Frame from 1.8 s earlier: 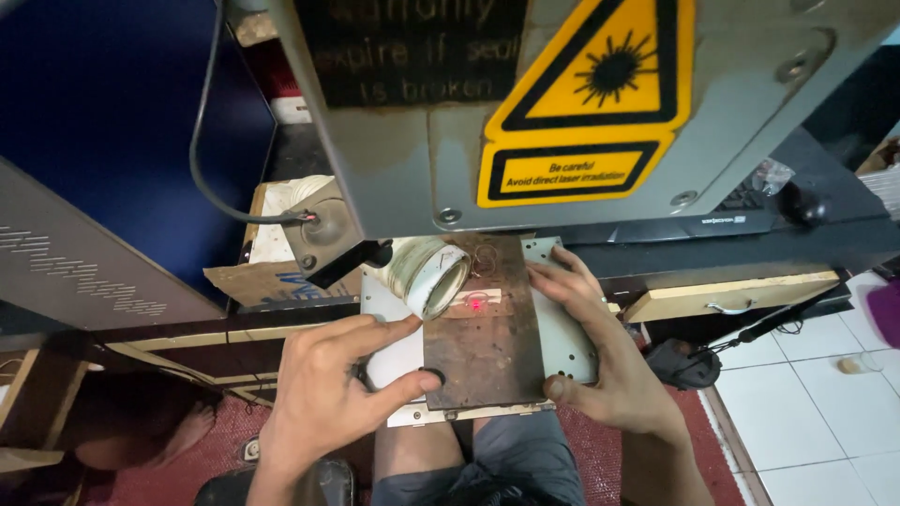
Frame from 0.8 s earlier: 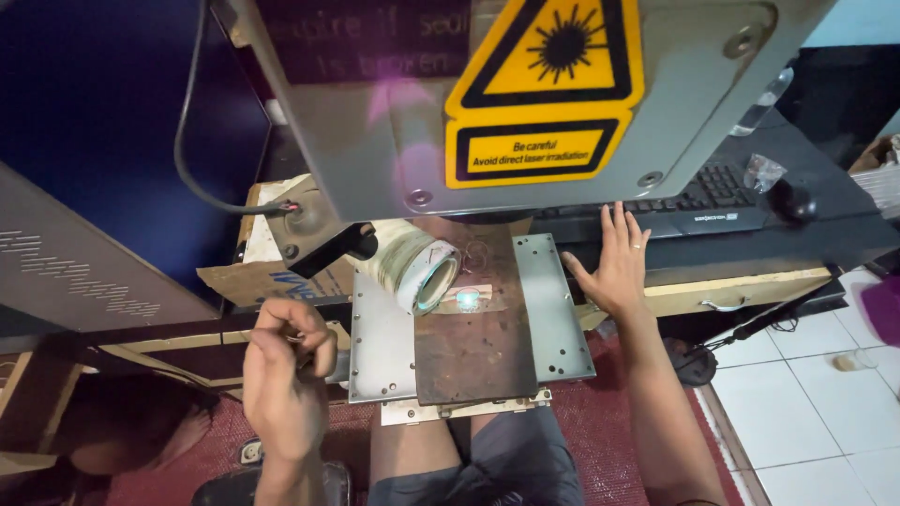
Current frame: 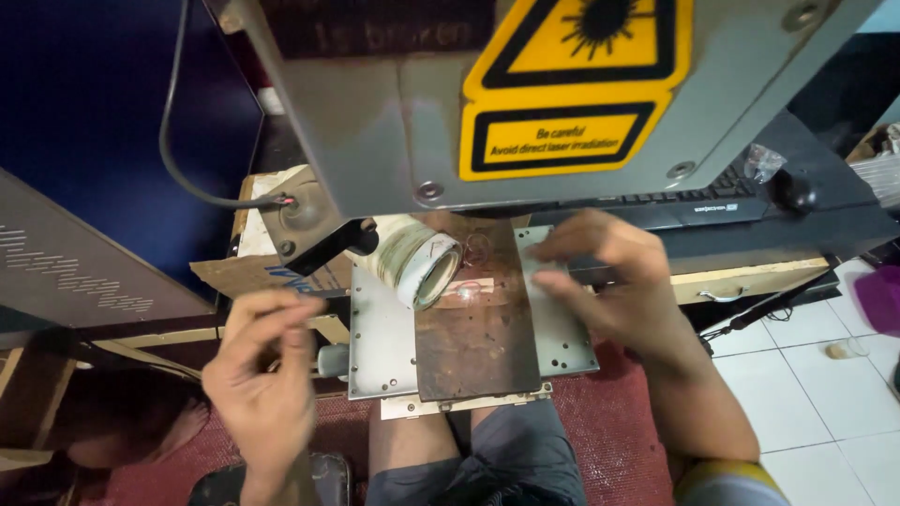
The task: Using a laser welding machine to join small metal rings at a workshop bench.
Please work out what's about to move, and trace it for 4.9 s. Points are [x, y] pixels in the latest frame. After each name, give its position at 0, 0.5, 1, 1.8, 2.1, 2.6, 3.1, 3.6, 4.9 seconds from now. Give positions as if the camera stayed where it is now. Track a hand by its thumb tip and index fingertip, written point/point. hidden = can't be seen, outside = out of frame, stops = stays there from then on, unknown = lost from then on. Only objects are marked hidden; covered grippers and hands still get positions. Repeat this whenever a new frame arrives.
small metal ring: hidden [429, 339] [444, 331] [478, 328] [477, 326] [481, 315] [468, 292] stops
left hand: [301, 318]/[313, 305] [425, 342]/[414, 332] [431, 331]/[437, 308] [461, 333]/[464, 328] [471, 337]/[472, 327] [469, 328]/[469, 319] [435, 296]/[436, 295] [439, 273]/[438, 319] [433, 373]/[406, 308]
right hand: [534, 271]/[540, 251] [475, 263]/[475, 266] [485, 301]/[481, 283] [490, 329]/[485, 322] [490, 326]/[484, 309] [487, 309]/[492, 302] [486, 284]/[491, 279] [483, 284]/[490, 273] unknown

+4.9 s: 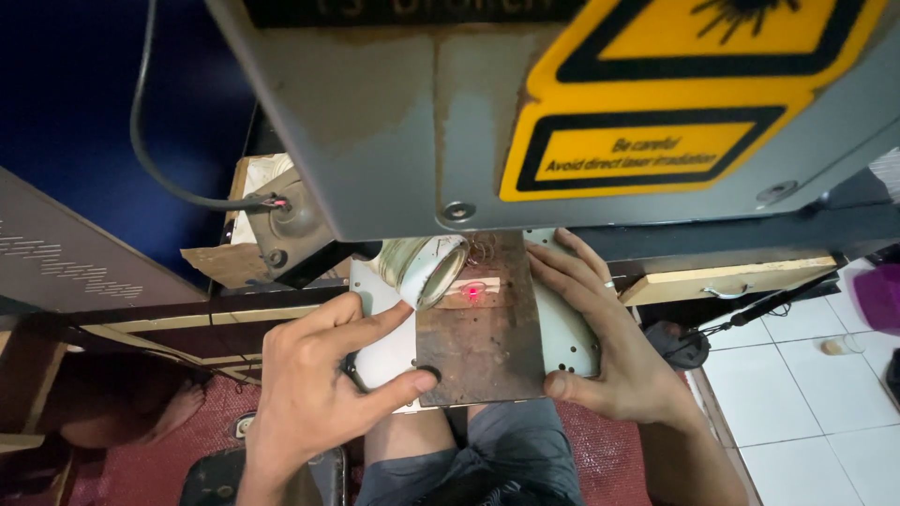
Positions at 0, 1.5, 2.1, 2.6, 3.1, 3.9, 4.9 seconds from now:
small metal ring: hidden hidden hidden hidden hidden [486, 344] [461, 300]
left hand: [433, 375]/[406, 306] [257, 341]/[238, 324] [257, 337]/[236, 330] [239, 345]/[221, 333] [404, 385]/[348, 332] [503, 369]/[493, 329] [433, 309]/[417, 300]

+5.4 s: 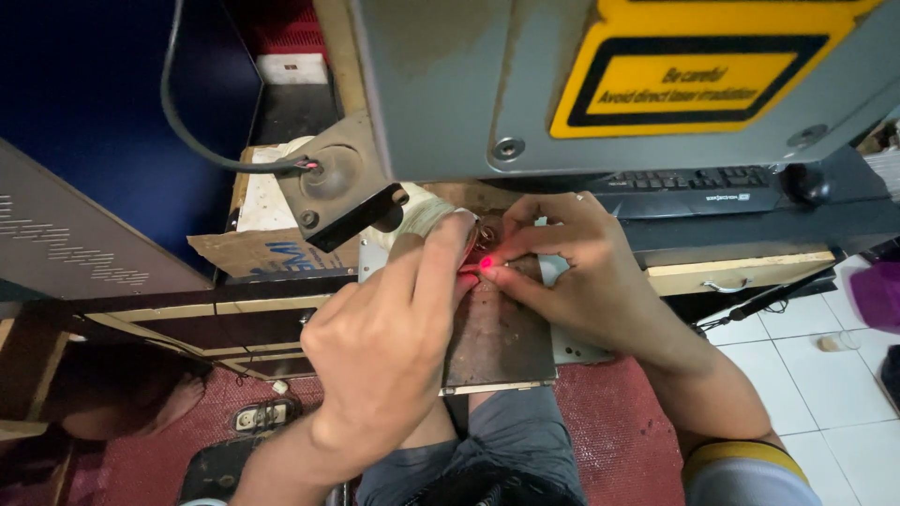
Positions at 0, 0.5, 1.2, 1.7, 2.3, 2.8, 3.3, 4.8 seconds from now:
left hand: [457, 233]/[458, 217] [448, 234]/[472, 219] [437, 347]/[413, 290] [440, 355]/[414, 285] [439, 359]/[414, 290] [391, 321]/[404, 283] [343, 308]/[368, 291] [217, 323]/[224, 303]
right hand: [487, 267]/[492, 262] [491, 271]/[496, 259] [553, 370]/[534, 244] [554, 372]/[533, 238] [555, 368]/[532, 243] [581, 230]/[608, 215] [576, 237]/[608, 230] [501, 219]/[499, 196]

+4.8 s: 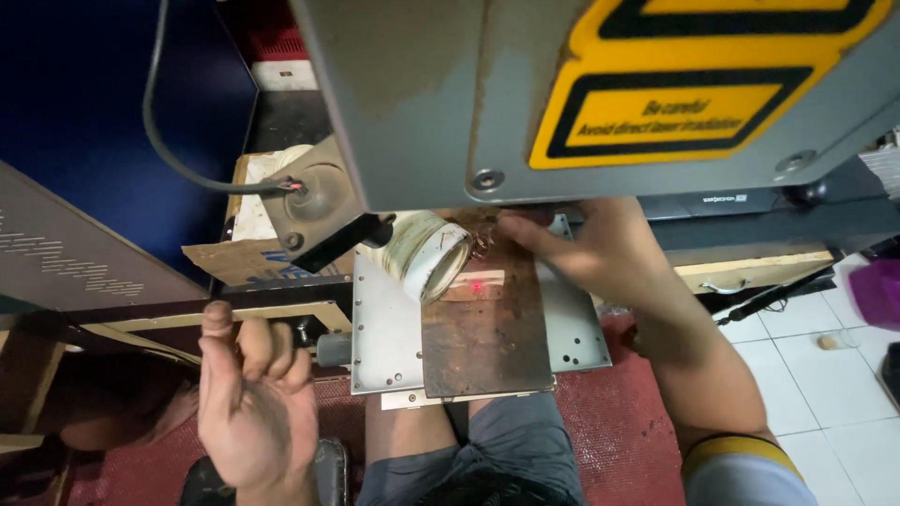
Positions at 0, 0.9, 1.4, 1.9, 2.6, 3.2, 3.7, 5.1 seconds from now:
small metal ring: hidden [475, 342] [483, 348] [480, 298] [477, 283] stops
left hand: [217, 337]/[224, 317] [471, 351]/[424, 238] [490, 359]/[473, 336] [470, 326]/[462, 309] [454, 257]/[441, 301] [431, 365]/[399, 303] [442, 373]/[413, 300] [242, 305]/[192, 261]
right hand: [502, 228]/[499, 205] [487, 370]/[487, 348] [500, 341]/[504, 334] [500, 297]/[507, 291] [493, 271]/[497, 271] [544, 350]/[537, 242] [554, 367]/[533, 245] [603, 219]/[633, 215]

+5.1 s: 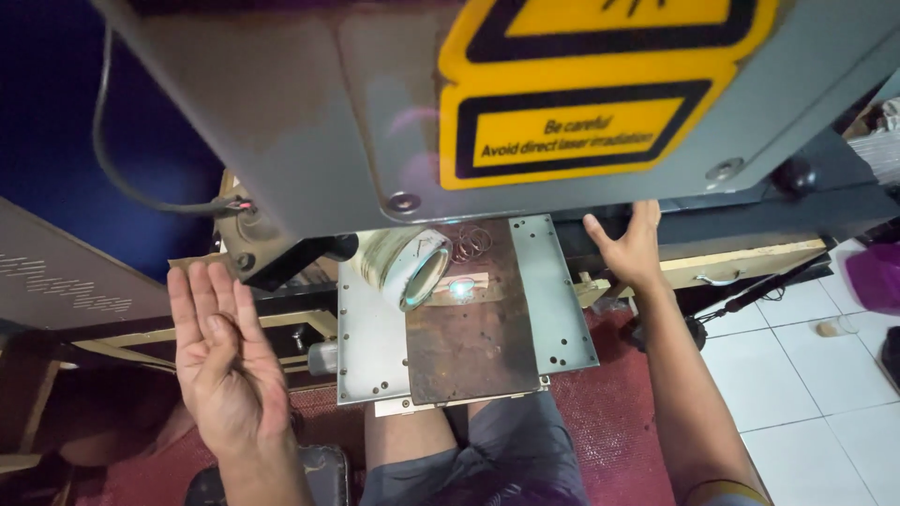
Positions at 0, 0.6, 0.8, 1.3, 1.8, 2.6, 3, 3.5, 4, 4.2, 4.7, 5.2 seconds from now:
small metal ring: hidden hidden hidden hidden [450, 354] [462, 331] [468, 321] [458, 296] [463, 286] stops
left hand: [224, 320]/[174, 277] [223, 339]/[175, 329] [324, 348]/[297, 355] [426, 368]/[386, 324] [438, 364]/[431, 308] [454, 410]/[475, 382] [445, 362]/[448, 344] [442, 324]/[433, 307] [424, 249]/[415, 230] [434, 263]/[400, 239] [437, 263]/[417, 235] [410, 385]/[385, 298]
right hand: [591, 219]/[621, 213] [553, 248]/[571, 228] [477, 293]/[478, 269] [467, 228]/[482, 227] [476, 319]/[473, 298] [487, 368]/[473, 335] [480, 335]/[475, 312] [476, 296]/[479, 290] [474, 283]/[483, 266] [476, 281]/[485, 266] [471, 286]/[481, 268] [539, 382]/[519, 249]

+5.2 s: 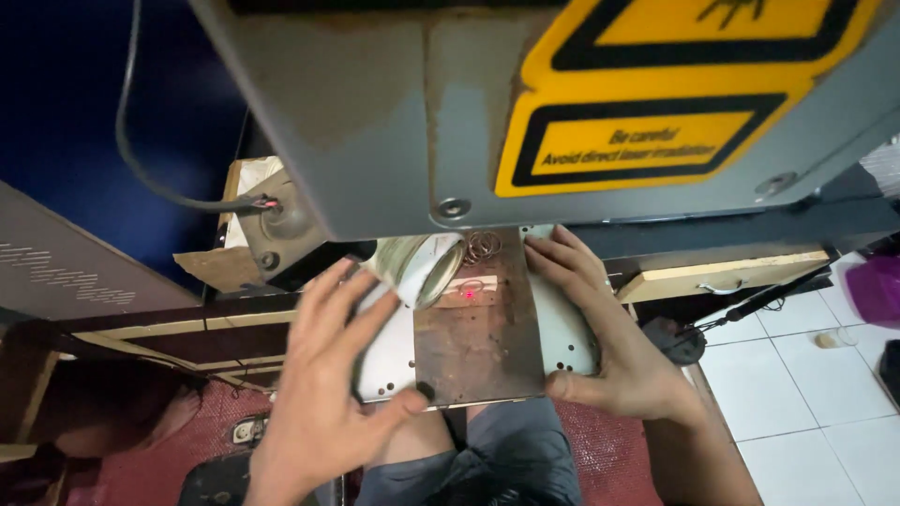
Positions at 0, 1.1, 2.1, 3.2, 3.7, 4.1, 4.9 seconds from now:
left hand: [417, 388]/[392, 299] [433, 388]/[407, 309] [450, 299]/[421, 296] [445, 273]/[450, 291] [425, 380]/[405, 302] [424, 387]/[408, 301] [406, 396]/[403, 296]
right hand: [548, 389]/[529, 253] [546, 392]/[524, 259] [472, 282]/[477, 279] [485, 293]/[493, 271] [549, 382]/[525, 253] [548, 385]/[528, 253] [593, 313]/[571, 219]

